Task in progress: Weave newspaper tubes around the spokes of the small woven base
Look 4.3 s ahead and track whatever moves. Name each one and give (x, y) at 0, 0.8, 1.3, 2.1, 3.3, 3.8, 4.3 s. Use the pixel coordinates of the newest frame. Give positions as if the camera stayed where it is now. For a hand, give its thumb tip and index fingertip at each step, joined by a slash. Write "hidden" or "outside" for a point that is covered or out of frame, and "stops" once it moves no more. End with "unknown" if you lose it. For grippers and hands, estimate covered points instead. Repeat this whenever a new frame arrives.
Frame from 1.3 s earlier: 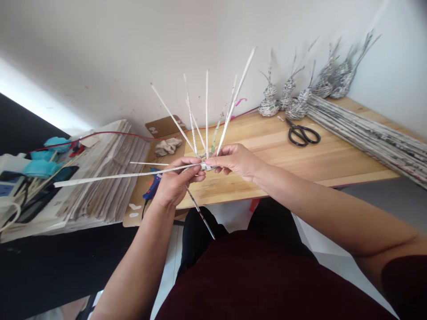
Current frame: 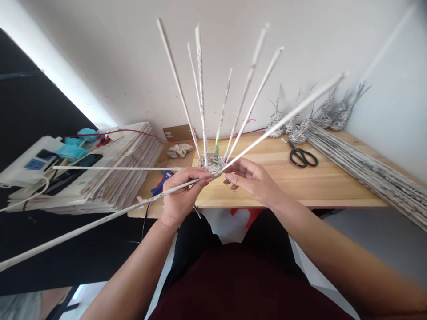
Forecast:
left hand: (210, 178)/(208, 175) (207, 173)/(205, 170) (213, 160)/(209, 155) (211, 161)/(207, 155) (206, 170)/(201, 160) (212, 164)/(211, 164) (214, 167)/(211, 171)
right hand: (226, 175)/(223, 162) (205, 170)/(208, 175) (208, 161)/(215, 165) (217, 158)/(218, 162) (216, 162)/(221, 165) (213, 167)/(218, 169) (215, 170)/(216, 170)

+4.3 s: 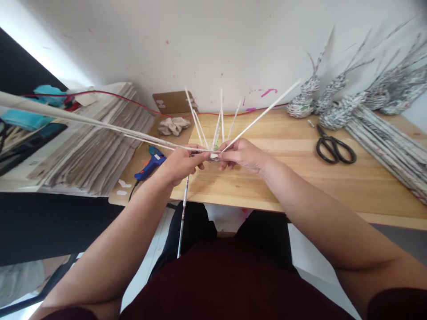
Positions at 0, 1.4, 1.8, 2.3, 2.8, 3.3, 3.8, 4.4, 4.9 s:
left hand: (213, 155)/(209, 159) (209, 155)/(206, 153) (213, 154)/(210, 152) (211, 156)/(209, 135) (205, 150)/(213, 143) (213, 149)/(211, 151) unknown

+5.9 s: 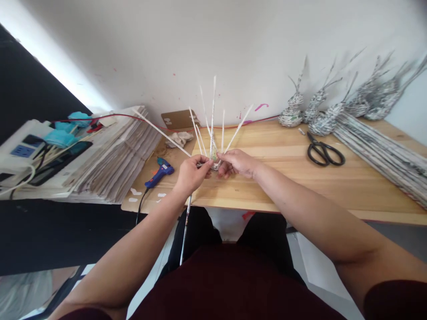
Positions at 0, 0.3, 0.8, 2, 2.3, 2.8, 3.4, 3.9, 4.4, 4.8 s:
small woven newspaper base with spokes: (215, 164) (213, 160) (214, 160) (213, 157) (216, 162) (215, 160) (210, 156) (207, 159) (205, 150) (214, 157)
left hand: (215, 161)/(209, 165) (213, 155)/(208, 161) (213, 154)/(208, 161) (215, 155)/(211, 158) (217, 157)/(214, 160) (214, 152)/(213, 158) (201, 148)/(202, 153) (201, 149)/(202, 153) (197, 155)/(197, 153) (212, 169)/(214, 164)
right hand: (214, 154)/(215, 163) (215, 153)/(214, 159) (216, 149)/(214, 161) (217, 152)/(217, 156) (212, 153)/(221, 165) (214, 151)/(223, 163) (217, 151)/(216, 157) (213, 162)/(220, 163) (217, 145)/(219, 149) (216, 151)/(216, 159)

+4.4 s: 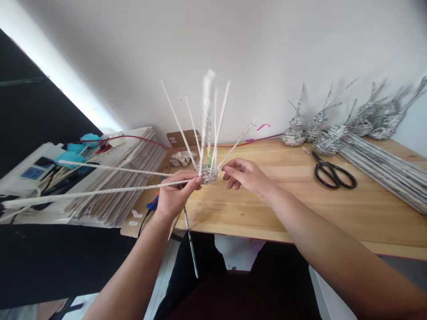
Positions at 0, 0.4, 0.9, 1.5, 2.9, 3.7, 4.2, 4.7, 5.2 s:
small woven newspaper base with spokes: (209, 174) (218, 181) (219, 184) (217, 181) (219, 181) (218, 176) (217, 180) stops
left hand: (201, 180)/(201, 178) (216, 195)/(219, 189) (218, 196)/(220, 192) (216, 187)/(216, 185) (220, 171)/(218, 175) (215, 173)/(218, 150) (215, 173)/(211, 172) (211, 184)/(209, 176) (216, 188)/(208, 181)
right hand: (221, 169)/(223, 172) (220, 174)/(220, 183) (219, 180)/(220, 184) (222, 169)/(224, 181) (216, 177)/(221, 184) (223, 169)/(228, 176) (220, 174)/(228, 181) stops

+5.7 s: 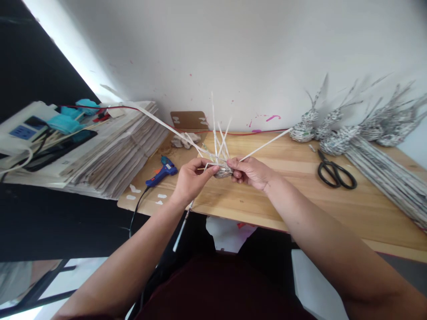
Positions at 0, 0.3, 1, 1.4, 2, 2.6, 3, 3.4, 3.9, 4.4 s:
right hand: (226, 162)/(233, 170) (226, 163)/(235, 169) (225, 164)/(232, 171) (224, 165)/(230, 172) (222, 168)/(227, 173) (225, 162)/(224, 169) (222, 167)/(227, 172) (225, 163)/(221, 164) (219, 167)/(230, 176) (224, 158)/(230, 165)

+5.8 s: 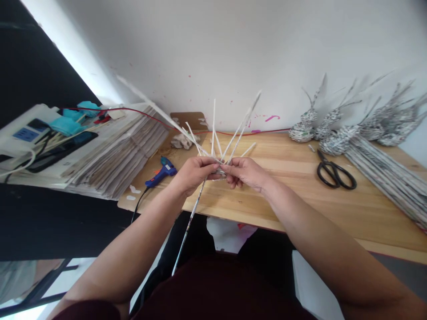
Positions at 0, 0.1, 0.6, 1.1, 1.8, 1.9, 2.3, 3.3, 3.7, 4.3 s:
small woven newspaper base with spokes: (221, 169) (222, 169) (219, 173) (219, 174) stops
left hand: (225, 166)/(224, 166) (226, 166)/(225, 166) (215, 171)/(212, 163) (213, 178)/(214, 160) (219, 177)/(216, 170) (219, 177)/(215, 170) (220, 178)/(213, 173) (203, 158)/(215, 163) (201, 147)/(203, 149) (181, 173)/(200, 151)
right hand: (218, 167)/(227, 173) (217, 168)/(226, 173) (219, 168)/(230, 174) (220, 168)/(229, 174) (218, 177)/(227, 180) (217, 178)/(227, 180) (217, 175)/(227, 180) (221, 172)/(226, 178) (219, 175)/(226, 178) (221, 170)/(226, 176)

